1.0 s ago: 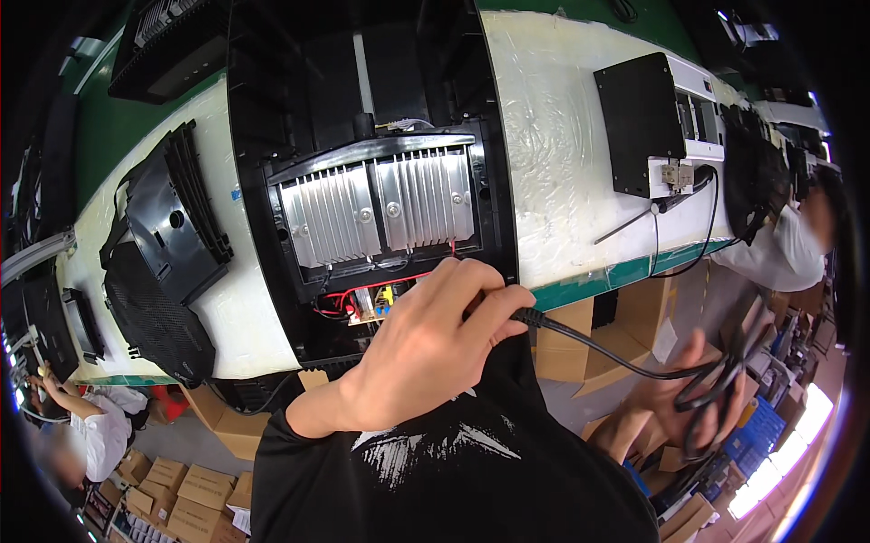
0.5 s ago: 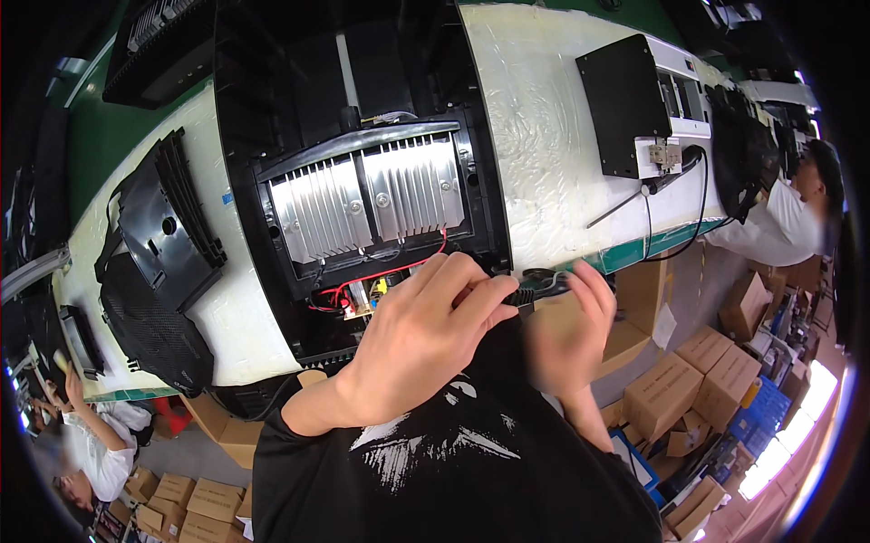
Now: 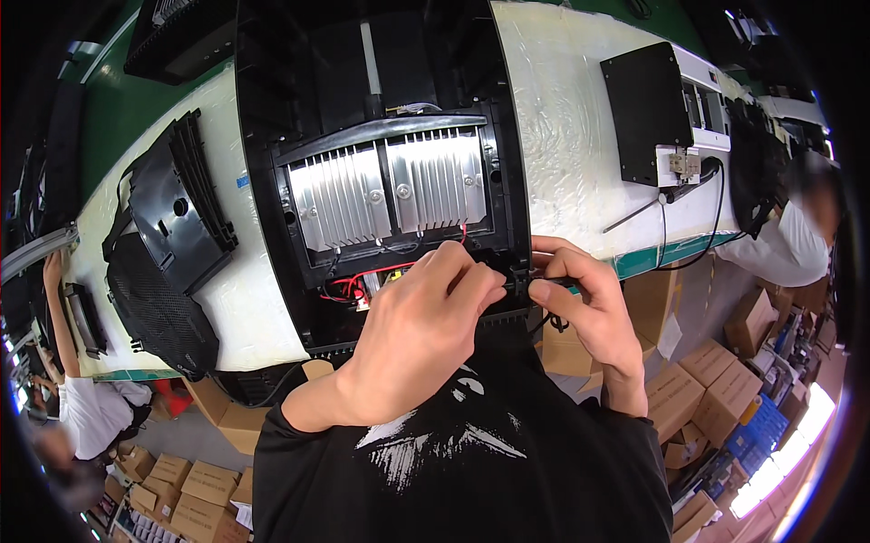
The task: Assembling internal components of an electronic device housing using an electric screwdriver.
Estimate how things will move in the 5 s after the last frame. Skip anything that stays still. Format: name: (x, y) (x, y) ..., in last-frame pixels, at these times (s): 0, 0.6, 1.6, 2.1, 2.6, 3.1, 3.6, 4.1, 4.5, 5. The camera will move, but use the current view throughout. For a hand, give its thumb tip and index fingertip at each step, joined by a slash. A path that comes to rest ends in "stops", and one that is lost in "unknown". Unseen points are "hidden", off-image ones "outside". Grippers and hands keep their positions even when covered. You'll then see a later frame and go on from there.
black device housing with heat sinks: (381, 147) (381, 147) (381, 147) (381, 147) (381, 147) (386, 159) (395, 156) (354, 181) (354, 181) (393, 161)
black power cord: (553, 319) (554, 309) (561, 308) (553, 304) (546, 312) hidden hidden hidden (570, 330) (570, 330)
glossy black plastic panel: (177, 213) (177, 213) (177, 213) (177, 213) (177, 213) (177, 213) (170, 198) (138, 195) (389, 54) (404, 6)
left hand: (488, 293)/(491, 282) (484, 294)/(493, 283) (510, 288)/(510, 257) (508, 281)/(501, 270) (455, 278)/(460, 254) (321, 285)/(285, 215) (198, 189)/(137, 209) (198, 209)/(91, 201) (314, 254)/(185, 162) (304, 203)/(263, 138)
right hand: (536, 292)/(553, 295) (536, 294)/(542, 290) (532, 280)/(535, 242) (535, 286)/(534, 284) (532, 271)/(526, 244) (553, 250)/(554, 220) (569, 243)/(563, 214) (512, 303)/(526, 223) (557, 160)/(550, 98) (563, 52)/outside

